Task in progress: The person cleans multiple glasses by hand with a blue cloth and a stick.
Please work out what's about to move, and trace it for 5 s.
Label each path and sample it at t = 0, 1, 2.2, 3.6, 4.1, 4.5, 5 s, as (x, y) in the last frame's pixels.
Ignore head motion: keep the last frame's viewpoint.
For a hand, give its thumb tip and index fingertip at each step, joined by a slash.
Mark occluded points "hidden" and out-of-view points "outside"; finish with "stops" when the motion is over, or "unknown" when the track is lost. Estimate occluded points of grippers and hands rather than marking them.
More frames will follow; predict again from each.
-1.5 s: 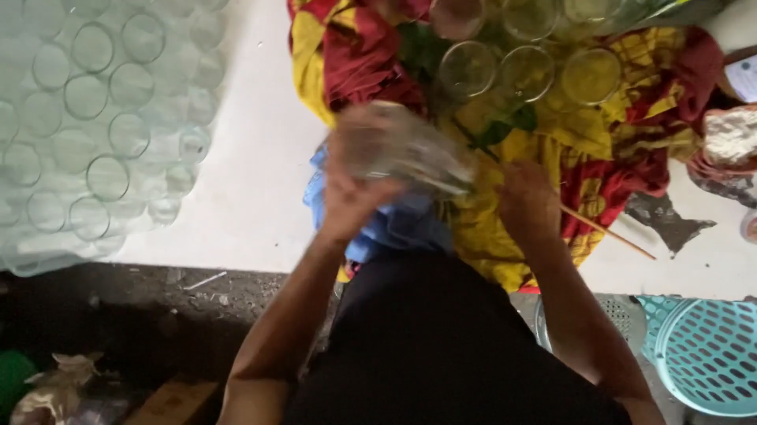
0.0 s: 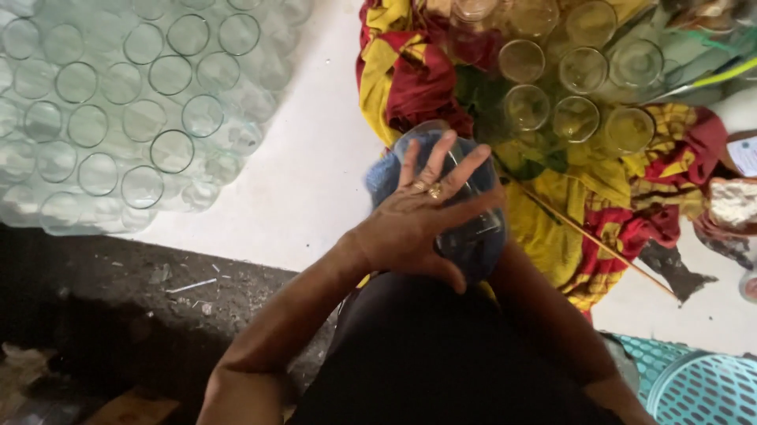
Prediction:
blue cloth: (408, 171) (407, 160) (433, 203) (401, 161) (359, 191) (367, 155) (398, 180)
thin wooden stick: (591, 238) (591, 238) (578, 230) (467, 203) (515, 243) (445, 206) (464, 221)
clear drinking glass: (455, 201) (386, 193) (378, 179) (332, 125) (296, 155) (339, 133) (348, 137)
left hand: (466, 289)/(502, 194) (386, 177)/(387, 153) (382, 192)/(382, 175) (299, 141)/(291, 97) (307, 158)/(340, 144) (370, 161)/(386, 147) (389, 183)/(379, 144)
right hand: (459, 150)/(467, 149) (397, 194)/(407, 151) (578, 239)/(575, 221) (462, 218)/(456, 196) (504, 259)/(489, 236) (448, 214)/(438, 192) (443, 216)/(443, 225)

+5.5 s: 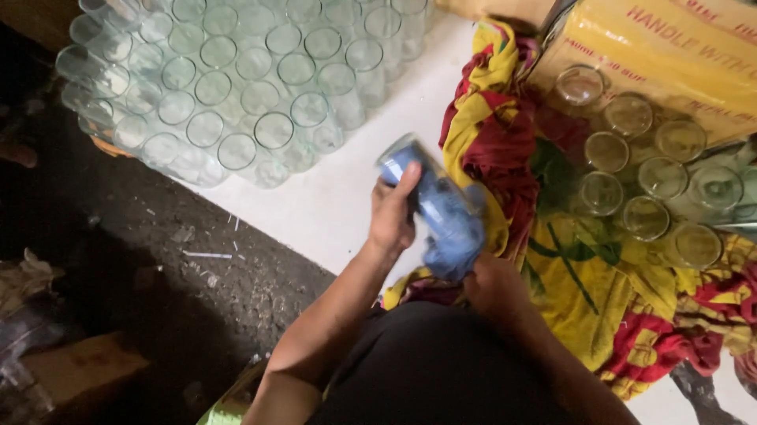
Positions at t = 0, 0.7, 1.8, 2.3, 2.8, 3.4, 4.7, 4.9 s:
blue cloth: (444, 218) (429, 221) (468, 264) (506, 275) (453, 288) (453, 288) (460, 259) (475, 247)
thin wooden stick: (487, 289) (485, 303) hidden hidden (626, 305) (695, 315) stops
clear drinking glass: (426, 189) (411, 178) (315, 210) (223, 195) (217, 189) (209, 180) stops
clear drinking glass: (693, 246) (693, 246) (693, 246) (693, 246) (693, 246) (693, 246) (466, 259) (449, 257)
left hand: (415, 163)/(413, 164) (380, 158)/(396, 154) (302, 210)/(317, 208) (204, 207)/(232, 196) (174, 223)/(218, 209) (349, 223)/(375, 232) (484, 289)/(476, 225) (478, 289)/(476, 235)
right hand: (469, 272)/(477, 276) (460, 250)/(451, 260) (497, 285)/(504, 281) (598, 329)/(590, 325) (653, 376)/(652, 364) (645, 285)/(738, 281) (476, 276)/(497, 232) (492, 238)/(511, 221)

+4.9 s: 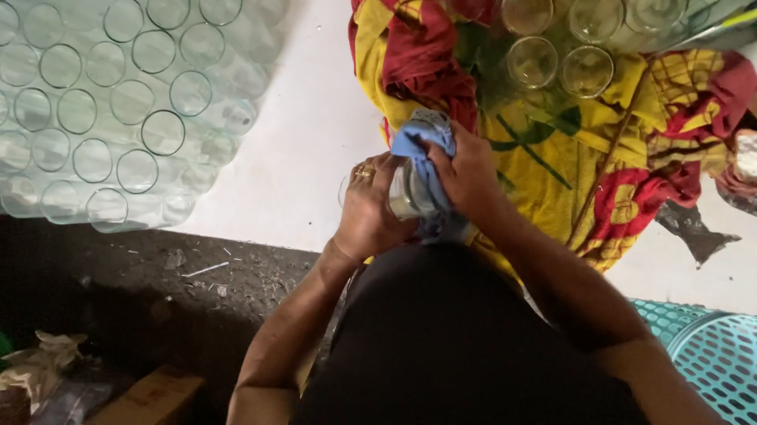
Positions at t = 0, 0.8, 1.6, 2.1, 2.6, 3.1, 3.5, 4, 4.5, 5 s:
blue cloth: (428, 165) (413, 141) (416, 150) (395, 154) (430, 114) (407, 120) (443, 175) stops
thin wooden stick: (606, 159) (606, 159) (606, 159) (606, 159) (606, 159) (606, 159) (604, 174) (652, 207) (585, 269) (549, 232)
clear drinking glass: (384, 192) (391, 166) (379, 162) (373, 160) (398, 164) (368, 173) (347, 174) (467, 190) (390, 140) (400, 184)
left hand: (426, 213)/(402, 159) (388, 134)/(383, 122) (374, 156)/(385, 140) (351, 153)/(377, 131) (370, 166)/(359, 129) (362, 172)/(362, 132) (347, 175)/(361, 159) (472, 207)/(470, 181) (399, 157)/(411, 132) (401, 218)/(387, 180)
right hand: (421, 155)/(437, 128) (395, 166)/(406, 136) (375, 219)/(375, 179) (412, 189)/(414, 162) (415, 132)/(447, 100) (428, 182)/(417, 141) (583, 208)/(598, 204) (631, 222)/(614, 213) (606, 305)/(597, 280) (546, 242)/(540, 228)

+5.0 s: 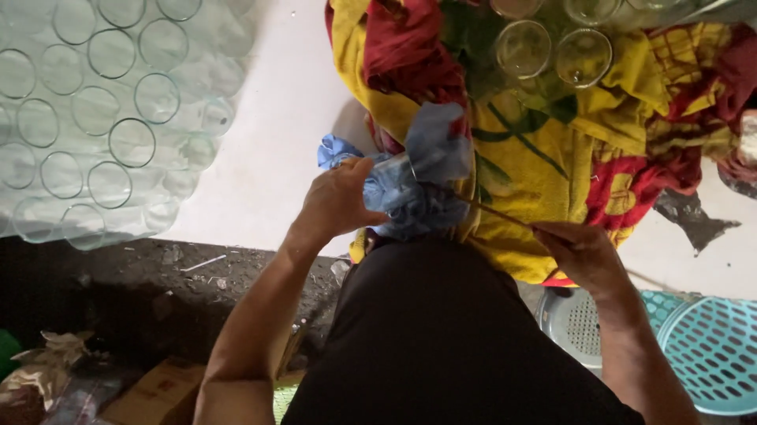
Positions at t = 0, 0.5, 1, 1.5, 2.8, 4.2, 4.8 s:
blue cloth: (414, 183) (422, 185) (446, 170) (395, 178) (341, 120) (347, 152) (360, 201)
thin wooden stick: (538, 230) (453, 176) (626, 237) (507, 208) (435, 195) (443, 219) (528, 201)
clear drinking glass: (384, 183) (339, 134) (374, 179) (369, 160) (333, 113) (330, 135) (279, 178)
left hand: (385, 221)/(369, 182) (326, 157)/(351, 118) (367, 207)/(375, 158) (344, 182)/(378, 141) (386, 118)/(370, 99) (301, 128)/(300, 119) (250, 176)/(274, 175)
right hand: (536, 238)/(531, 224) (457, 184)/(448, 171) (622, 247)/(622, 235) (477, 207)/(472, 196) (405, 179)/(416, 159) (400, 192)/(426, 197) (428, 211)/(443, 215)

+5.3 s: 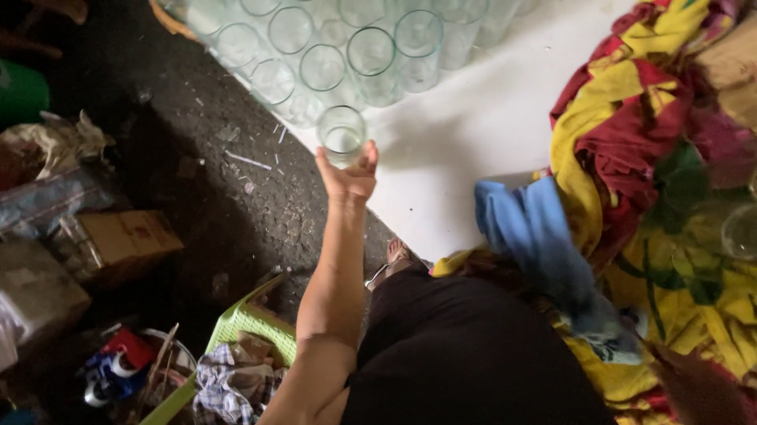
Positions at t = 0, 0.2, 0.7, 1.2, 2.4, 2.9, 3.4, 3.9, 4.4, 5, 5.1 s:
blue cloth: (550, 260) (526, 253) (547, 260) (547, 260) (596, 228) (587, 208) (594, 193) (643, 203) (611, 190) (592, 222) (576, 238)
thin wooden stick: (651, 351) (660, 349) (687, 342) (720, 355) stops
clear drinking glass: (342, 136) (335, 130) (317, 113) stops
clear drinking glass: outside outside outside outside (559, 231) (555, 235) (576, 205) (579, 213) (567, 227) (511, 188) (477, 181)
left hand: (324, 141)/(350, 128) (306, 142)/(346, 139) (312, 157)/(367, 130) (508, 227)/(505, 199) (584, 267)/(596, 209) (567, 269)/(591, 210) (600, 199)/(570, 158) (572, 195)/(567, 163) (566, 200)/(575, 186) (512, 215)/(516, 180) (484, 200)/(479, 167)
right hand: (661, 376)/(642, 345) (716, 408)/(694, 384) (664, 310)/(669, 303) (725, 268)/outside (615, 214)/(623, 204) (577, 220)/(612, 205) (568, 231)/(599, 195) (667, 202)/(637, 196) (652, 182)/(640, 184) (575, 301)/(574, 247) (573, 314)/(579, 284)

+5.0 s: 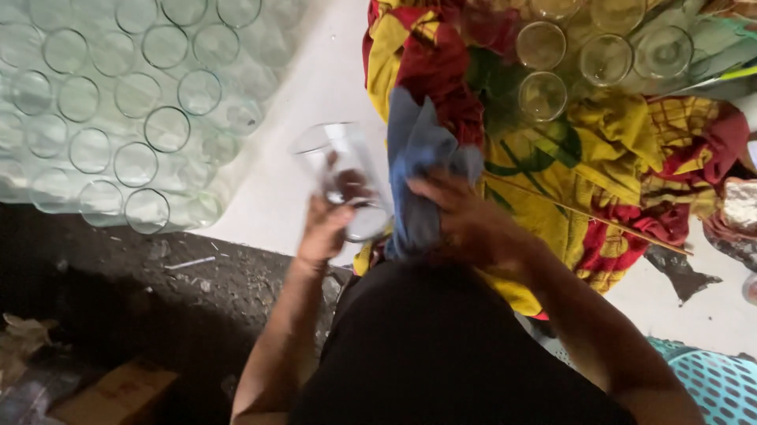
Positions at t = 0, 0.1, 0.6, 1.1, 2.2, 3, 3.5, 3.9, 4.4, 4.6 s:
blue cloth: (420, 171) (416, 192) (416, 192) (408, 221) (377, 219) (336, 177) (362, 147) (382, 161) (377, 159) (371, 168)
thin wooden stick: (588, 214) (588, 214) (578, 218) (450, 199) (475, 223) (510, 246) (485, 222) (443, 212) (418, 217) hidden
clear drinking glass: (343, 181) (316, 190) (346, 205) (354, 204) (344, 192) (298, 137) (337, 118) (356, 129) (353, 119) (344, 141)
left hand: (355, 203)/(356, 167) (333, 201)/(327, 172) (369, 223)/(334, 186) (359, 230)/(341, 184) (316, 200)/(332, 178) (296, 146)/(326, 132) (360, 129)/(357, 117) (382, 144)/(374, 129) (336, 142)/(334, 120) (328, 131)/(340, 121)
right hand: (439, 247)/(419, 201) (472, 250)/(460, 223) (575, 214)/(573, 201) (459, 192)/(441, 188) (431, 206)/(419, 196) (508, 240)/(493, 222) (433, 184)/(420, 158) (425, 194)/(423, 191) (406, 194)/(418, 210) (414, 210)/(418, 194)

